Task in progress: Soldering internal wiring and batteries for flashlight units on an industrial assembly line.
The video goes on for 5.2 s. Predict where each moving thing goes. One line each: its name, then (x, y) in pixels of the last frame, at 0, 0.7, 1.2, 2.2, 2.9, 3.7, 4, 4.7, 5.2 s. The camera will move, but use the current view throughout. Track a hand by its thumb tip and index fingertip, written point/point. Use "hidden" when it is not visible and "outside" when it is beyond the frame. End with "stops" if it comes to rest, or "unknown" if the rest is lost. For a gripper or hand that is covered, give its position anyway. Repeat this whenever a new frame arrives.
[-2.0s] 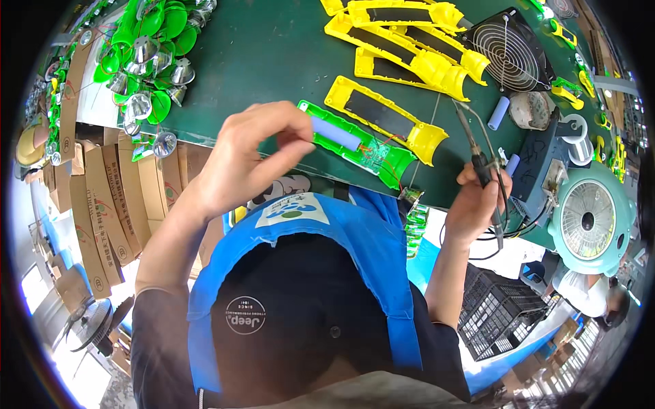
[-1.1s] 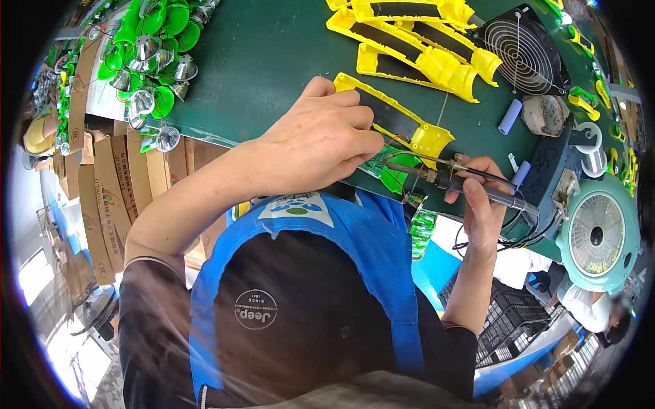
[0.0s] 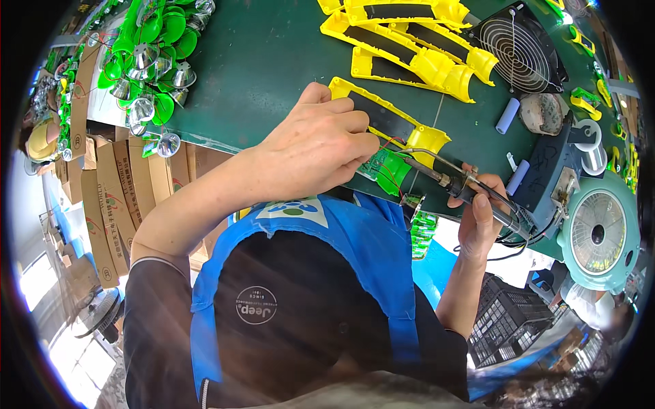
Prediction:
soldering iron: (461, 188) (464, 86) (499, 146) (437, 130) (474, 111) (448, 179) (439, 178) (438, 179) (457, 171)
green flashlight half with battery: (376, 164) (362, 163) outside outside stops
yellow flashlight cover with solar panel: (391, 121) (370, 131) outside outside outside hidden hidden hidden hidden
green flashlight half with battery: hidden hidden outside outside (335, 101) (367, 114) (321, 115) stops
yellow flashlight cover with solar panel: (392, 49) (388, 45) (426, 107) (400, 126) (381, 80) stops
left hand: (352, 156)/(351, 157) (326, 146)/(344, 121) (295, 6)/outside outside (333, 144)/(331, 87) (367, 123)/(368, 115) (360, 121)/(363, 115) (360, 119)/(361, 113) unknown
right hand: (480, 194)/(473, 178) (434, 112)/(465, 89) (473, 149)/(505, 142) (423, 146)/(443, 138) (460, 110)/(480, 91) (458, 183)/(457, 178) (447, 183)/(453, 180) (442, 190)/(452, 183) (461, 190)/(471, 179)

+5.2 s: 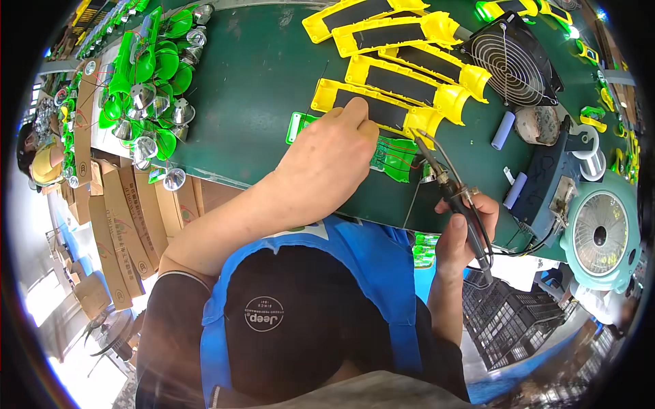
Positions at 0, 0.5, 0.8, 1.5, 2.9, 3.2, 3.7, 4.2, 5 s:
soldering iron: (452, 194) (475, 198) (491, 196) (455, 158) (454, 165) (451, 166) (470, 136) (450, 130) (474, 176)
green flashlight half with battery: (366, 149) (366, 149) (366, 149) (366, 149) (366, 149) (366, 149) (291, 140) (353, 163) (350, 153)
yellow flashlight cover with solar panel: (376, 110) (376, 110) (376, 110) (391, 136) (394, 139) (393, 139) (405, 140) (395, 136) (385, 133)
right hand: (456, 213)/(467, 200) (478, 220)/(488, 205) (493, 222)/(505, 203) (454, 168)/(468, 159) (465, 178)/(468, 167) (461, 173)/(463, 163) (477, 147)/(479, 136) (461, 148)/(464, 132) (476, 171)/(473, 162)

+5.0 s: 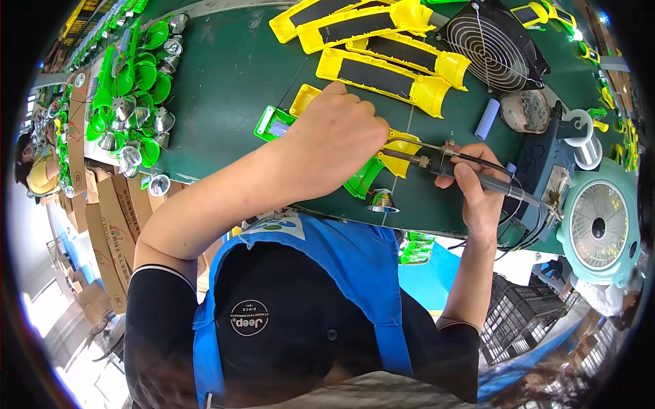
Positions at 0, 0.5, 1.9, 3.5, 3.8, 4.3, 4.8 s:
soldering iron: (455, 169) (453, 166) (440, 174) (419, 191) (432, 194) (476, 157) (440, 104)
green flashlight half with battery: (319, 151) (319, 151) (319, 151) (340, 176) (342, 176) (335, 164) (313, 178)
yellow flashlight cover with solar panel: (358, 130) (358, 130) (361, 132) (361, 130) (361, 130) (368, 134) (325, 147)
left hand: (356, 140)/(360, 137) (358, 145)/(360, 140) (359, 148)/(361, 143) (327, 160)/(322, 160) (327, 161)/(320, 162) (346, 120)/(352, 104) (298, 180)/(302, 139)
right hand: (458, 164)/(455, 154) (451, 162)/(451, 154) (432, 189)/(448, 176) (422, 189)/(427, 178) (442, 199)/(443, 180) (481, 190)/(488, 161) (421, 107)/(445, 90)

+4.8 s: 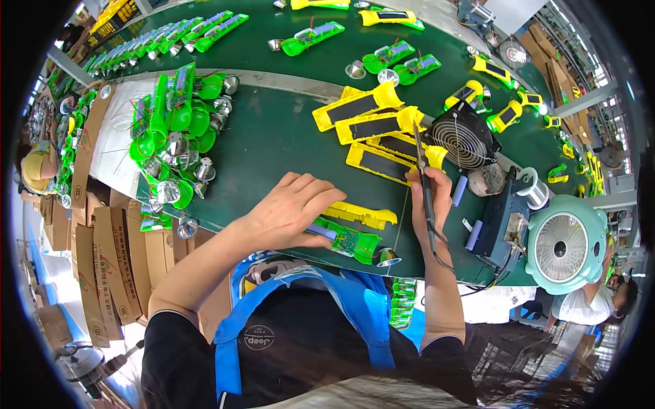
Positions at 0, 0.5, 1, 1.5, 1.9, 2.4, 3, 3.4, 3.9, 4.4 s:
soldering iron: (425, 182) (434, 206) (434, 211) (427, 206) (426, 204) (414, 195) (453, 241) (427, 238) (413, 239) (414, 239)
green flashlight half with battery: (338, 236) (337, 234) (338, 194) (358, 61) (372, 59) (372, 59) hidden hidden hidden hidden
yellow flashlight cover with solar panel: (350, 213) (346, 214) (339, 173) (372, 41) (372, 46) (372, 46) hidden hidden hidden hidden
green flashlight half with battery: (418, 69) (418, 69) (418, 69) (418, 69) (433, 69) (308, 170) (360, 204) (360, 205) (327, 218) (327, 218)
yellow flashlight cover with solar panel: (385, 166) (394, 190) (401, 205) (392, 200) (391, 199) (380, 199) (375, 170) stops
left hand: (325, 238)/(336, 205) (316, 221)/(328, 203) (312, 199)/(308, 167) (369, 54)/(357, 38) (429, 82)/(433, 61) (325, 186)/(329, 140) (341, 212)/(364, 200) (357, 210)/(361, 203) (353, 213)/(356, 206) (352, 214)/(356, 206)
right hand: (411, 186)/(429, 172) (422, 207)/(437, 195) (422, 215)/(438, 204) (413, 219)/(430, 208) (412, 215)/(430, 203) (402, 208)/(420, 195) (460, 258)/(463, 241) (435, 241)/(433, 234) (418, 243)/(422, 237) (420, 244)/(424, 238)

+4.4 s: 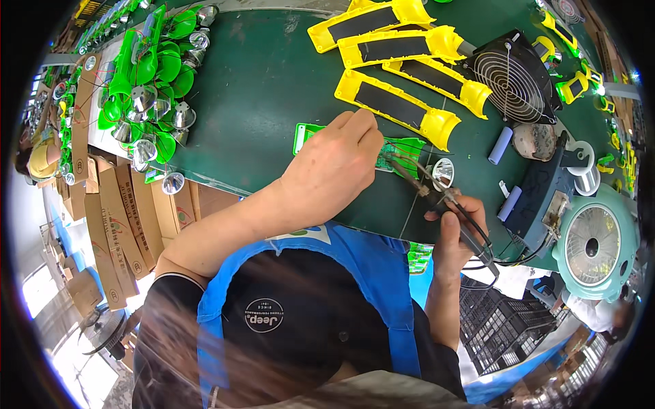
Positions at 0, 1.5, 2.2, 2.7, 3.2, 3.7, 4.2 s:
soldering iron: (440, 202) (434, 135) (442, 168) (439, 171) (450, 179) (450, 175) (480, 177)
green flashlight half with battery: (368, 150) (368, 150) (368, 150) (368, 150) (368, 150) (368, 150) (347, 181)
yellow flashlight cover with solar panel: (395, 106) (394, 113) (400, 146) (401, 146) (404, 148) (402, 144) (410, 144)
left hand: (362, 163)/(366, 154) (357, 132)/(356, 126) (364, 114)/(363, 113) (365, 115)/(363, 115) (363, 116)/(363, 115) (363, 114)/(359, 113) (349, 175)/(355, 168)
right hand: (446, 211)/(452, 202) (423, 143)/(439, 129) (454, 166)/(453, 163) (444, 169)/(448, 163) (461, 181)/(462, 173) (459, 187)/(464, 177) (485, 192)/(490, 178)

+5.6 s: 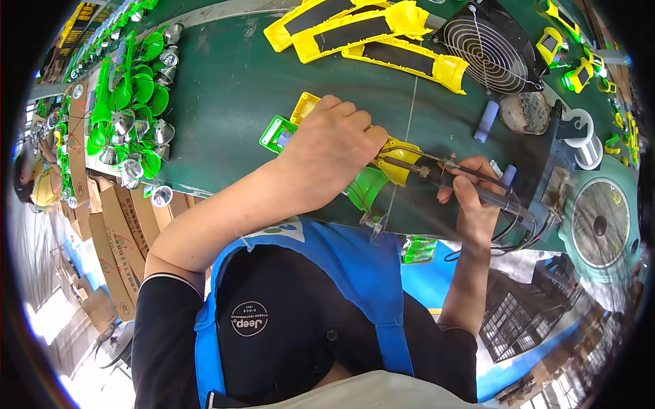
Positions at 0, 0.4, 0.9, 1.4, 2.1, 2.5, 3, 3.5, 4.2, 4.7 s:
soldering iron: (450, 177) (449, 178) (455, 172) (437, 168) (452, 181) (439, 193) (426, 197) (419, 196) (452, 191) (468, 147)
green flashlight half with battery: (325, 164) (325, 164) (325, 164) (325, 164) (339, 181) (347, 184) (349, 188) (349, 188) (349, 188) (331, 184)
yellow flashlight cover with solar panel: (358, 138) (358, 138) (358, 138) (357, 134) (364, 129) (364, 129) (364, 129) (364, 129) (364, 129) (355, 153)
left hand: (362, 149)/(368, 143) (358, 152)/(364, 145) (359, 151)/(365, 143) (359, 149)/(360, 144) (322, 182)/(323, 178) (331, 178)/(332, 177) (327, 178)/(332, 176) (328, 179)/(329, 177) (336, 173)/(335, 173) (324, 152)/(330, 128)
right hand: (456, 175)/(456, 169) (452, 176)/(452, 170) (460, 194)/(465, 173) (439, 186)/(448, 165) (469, 200)/(466, 176) (454, 191)/(447, 180) (438, 194)/(437, 184) (433, 200)/(436, 187) (476, 194)/(463, 177) (448, 157)/(473, 141)

